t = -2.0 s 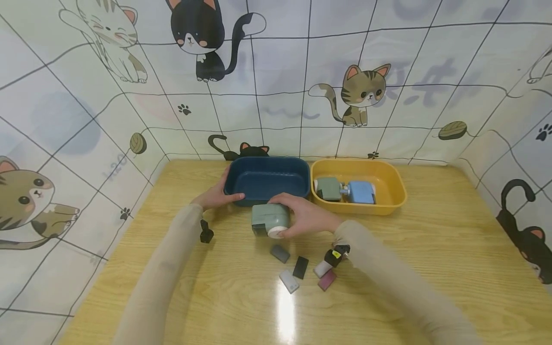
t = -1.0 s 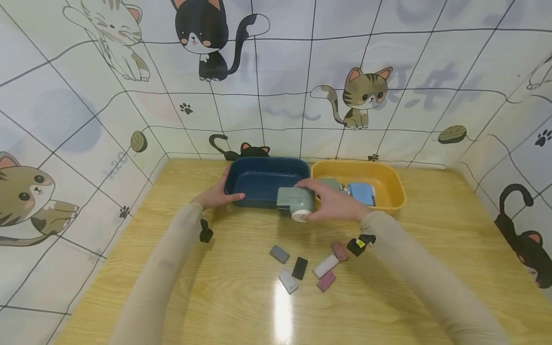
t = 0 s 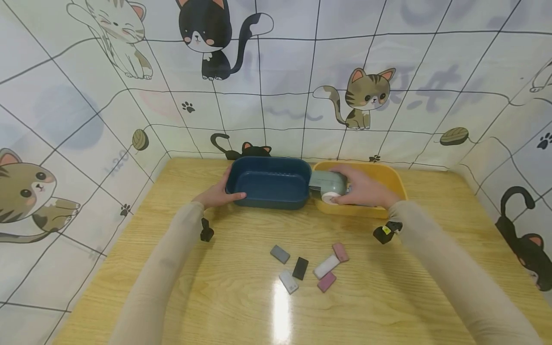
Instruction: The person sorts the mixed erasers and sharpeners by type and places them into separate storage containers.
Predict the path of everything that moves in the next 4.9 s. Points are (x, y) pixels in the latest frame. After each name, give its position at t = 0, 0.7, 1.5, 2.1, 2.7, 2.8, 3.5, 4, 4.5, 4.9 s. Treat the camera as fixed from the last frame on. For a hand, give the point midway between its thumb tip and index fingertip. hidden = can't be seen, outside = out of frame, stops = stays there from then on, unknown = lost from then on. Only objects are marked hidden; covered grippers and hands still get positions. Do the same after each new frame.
large gray-green crank pencil sharpener: (328, 186) (345, 178) (360, 172) (370, 171) (380, 176) (382, 178) stops
right hand: (333, 187) (352, 176) (367, 170) (376, 170) (385, 167) (383, 170) (383, 174) (384, 173) (385, 173) (389, 176)

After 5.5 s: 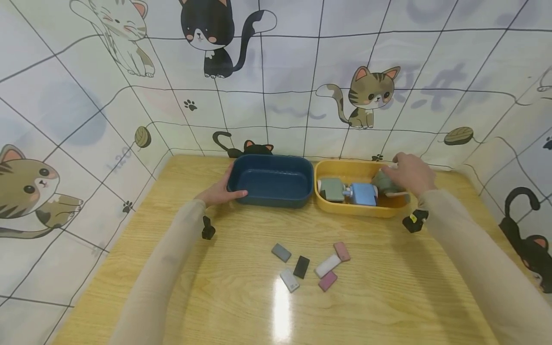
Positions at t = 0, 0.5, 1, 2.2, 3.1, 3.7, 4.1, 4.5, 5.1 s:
right hand: (392, 165) (382, 170) (371, 179) (351, 221) (346, 245) (343, 253) (341, 253) (339, 254) (336, 249)

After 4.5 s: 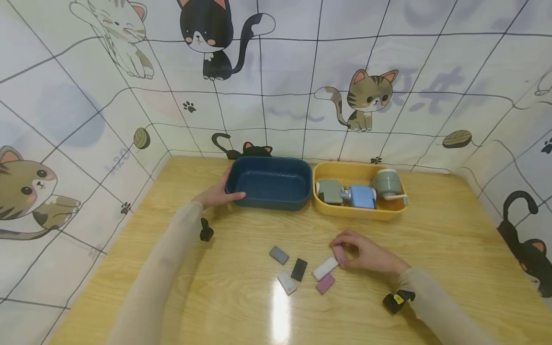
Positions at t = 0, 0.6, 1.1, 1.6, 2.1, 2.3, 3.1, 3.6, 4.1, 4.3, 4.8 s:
light pink eraser: (340, 254) (337, 250) (332, 244) (326, 241) (319, 238) (315, 236) (309, 231) (304, 225) (298, 219) (295, 216) (293, 206)
right hand: (337, 256) (335, 251) (331, 245) (326, 241) (318, 238) (314, 238) (308, 231) (304, 225) (297, 220) (295, 217) (292, 207)

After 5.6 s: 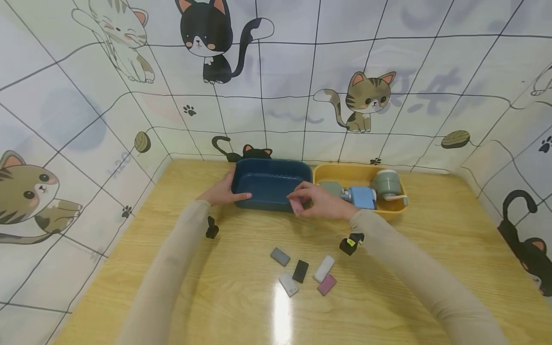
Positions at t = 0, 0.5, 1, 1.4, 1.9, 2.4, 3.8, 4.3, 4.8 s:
light pink eraser: (296, 205) (292, 203) (290, 194) (292, 186) (289, 180) (291, 198) stops
right hand: (295, 206) (291, 204) (290, 195) (291, 186) (290, 179) (290, 177) (295, 195) (291, 202) (288, 210)

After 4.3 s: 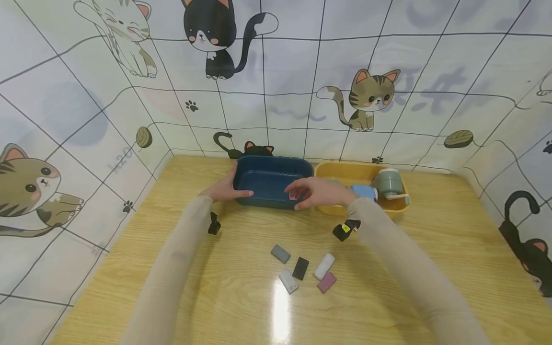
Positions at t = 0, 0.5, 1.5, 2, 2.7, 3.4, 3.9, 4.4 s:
right hand: (293, 200) (290, 208) (285, 229) (284, 240) (281, 254) (280, 260) stops

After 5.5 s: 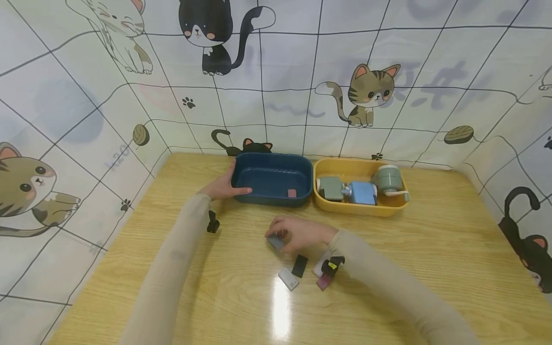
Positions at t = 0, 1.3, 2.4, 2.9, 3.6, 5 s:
dark gray eraser: (276, 242) (276, 218) (282, 200) (281, 195) (277, 185) (274, 192)
right hand: (277, 245) (277, 221) (283, 203) (281, 196) (278, 186) (276, 182)

